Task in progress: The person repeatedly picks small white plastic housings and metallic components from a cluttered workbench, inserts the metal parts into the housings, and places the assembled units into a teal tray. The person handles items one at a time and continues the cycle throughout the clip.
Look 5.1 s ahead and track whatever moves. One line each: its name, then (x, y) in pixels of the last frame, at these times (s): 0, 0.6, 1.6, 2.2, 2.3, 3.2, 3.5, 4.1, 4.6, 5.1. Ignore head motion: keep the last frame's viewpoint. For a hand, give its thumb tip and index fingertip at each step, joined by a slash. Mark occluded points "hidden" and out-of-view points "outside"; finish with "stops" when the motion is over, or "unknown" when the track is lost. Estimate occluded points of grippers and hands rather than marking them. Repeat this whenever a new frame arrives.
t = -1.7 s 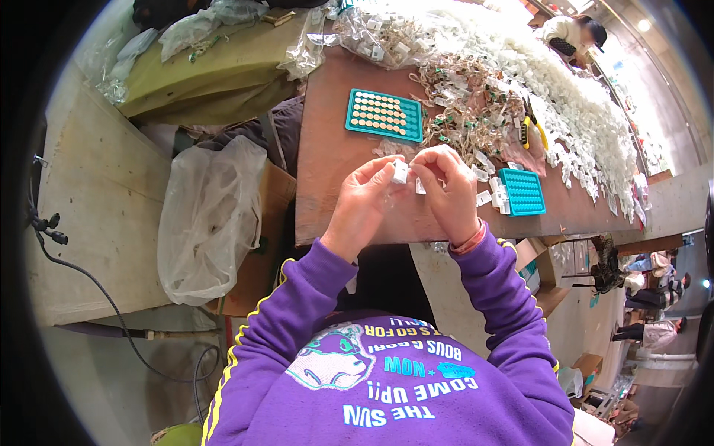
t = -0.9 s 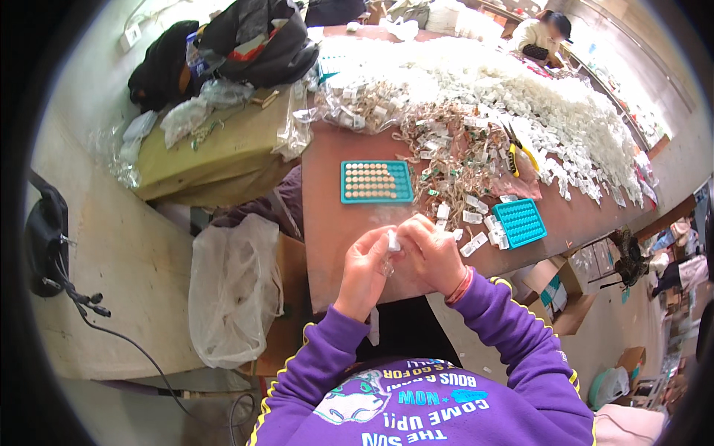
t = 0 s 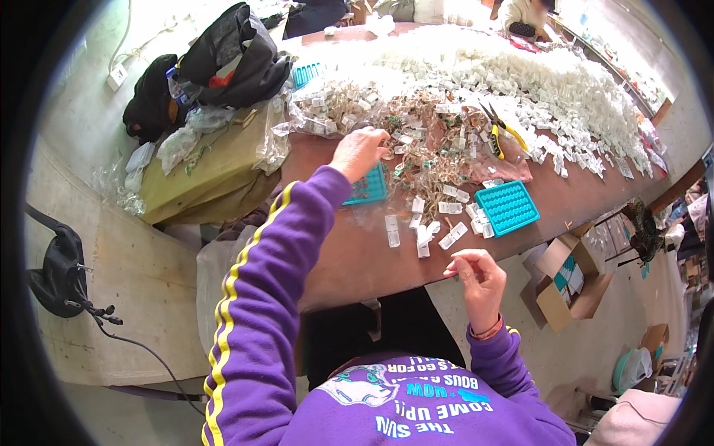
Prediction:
small circuit board with coiled wire: hidden hidden (387, 262) (393, 275) (391, 277) (395, 278) (386, 266) (377, 268) (388, 269) (389, 267)
left hand: (386, 150)/(385, 139) (372, 151)/(376, 140) (378, 262)/(388, 251) (381, 271)/(397, 261) (380, 271)/(396, 263) (384, 272)/(400, 266) (374, 264)/(388, 254) (363, 262)/(381, 254) (373, 264)/(386, 257) (373, 264)/(386, 253)
right hand: (456, 260)/(454, 258) (448, 242)/(449, 238) (396, 252)/(402, 247) (400, 272)/(399, 259) (401, 274)/(393, 264) (407, 268)/(399, 265) (401, 273)/(392, 271) (392, 289)/(374, 286) (392, 281)/(388, 283) (394, 286)/(390, 285)

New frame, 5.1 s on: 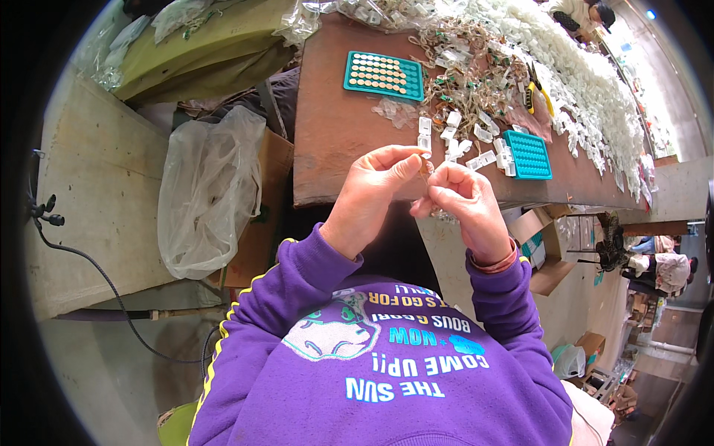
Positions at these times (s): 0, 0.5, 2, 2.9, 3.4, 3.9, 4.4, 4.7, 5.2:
white hinged plastic battery housing: (425, 133) (425, 133) (399, 140) (416, 170) (395, 148) (384, 141) (390, 147) (398, 149) (397, 152)
small circuit board with coiled wire: (427, 168) (438, 169) (412, 149) (411, 217) (410, 209) (400, 194) (403, 189) (406, 204) (406, 201)
left hand: (413, 159)/(423, 153) (427, 168)/(423, 163) (391, 150)/(388, 142) (402, 178)/(403, 170) (393, 156)/(387, 151) (386, 150)/(378, 148) (396, 159)/(385, 156) stops
right hand: (428, 191)/(423, 189) (439, 179)/(443, 173) (420, 147)/(410, 152) (415, 185)/(411, 183) (406, 184)/(397, 186) (411, 183)/(414, 173) (408, 186)/(411, 183) (411, 178)/(407, 184) (415, 180)/(419, 177)

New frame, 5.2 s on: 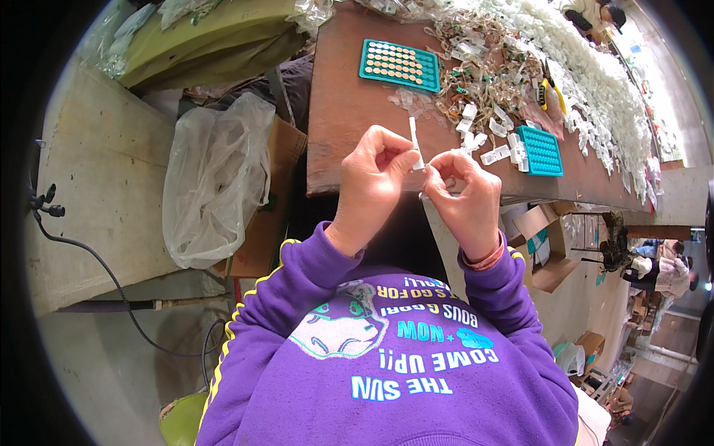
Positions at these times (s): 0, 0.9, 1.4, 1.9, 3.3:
white hinged plastic battery housing: (415, 143) (394, 97) (396, 98) (399, 97) (401, 101)
small circuit board with coiled wire: (422, 193) (399, 147) stops
small button cell battery: hidden hidden (419, 67) (417, 83) (402, 109)
left hand: (416, 152)/(407, 149) (384, 104)/(389, 100) (382, 101)/(391, 100) (387, 103)/(395, 100) (389, 103)/(396, 101)
right hand: (431, 171)/(436, 169) (419, 80)/(424, 78) (424, 61)/(422, 58) (430, 85)/(428, 80) (422, 105)/(420, 85)

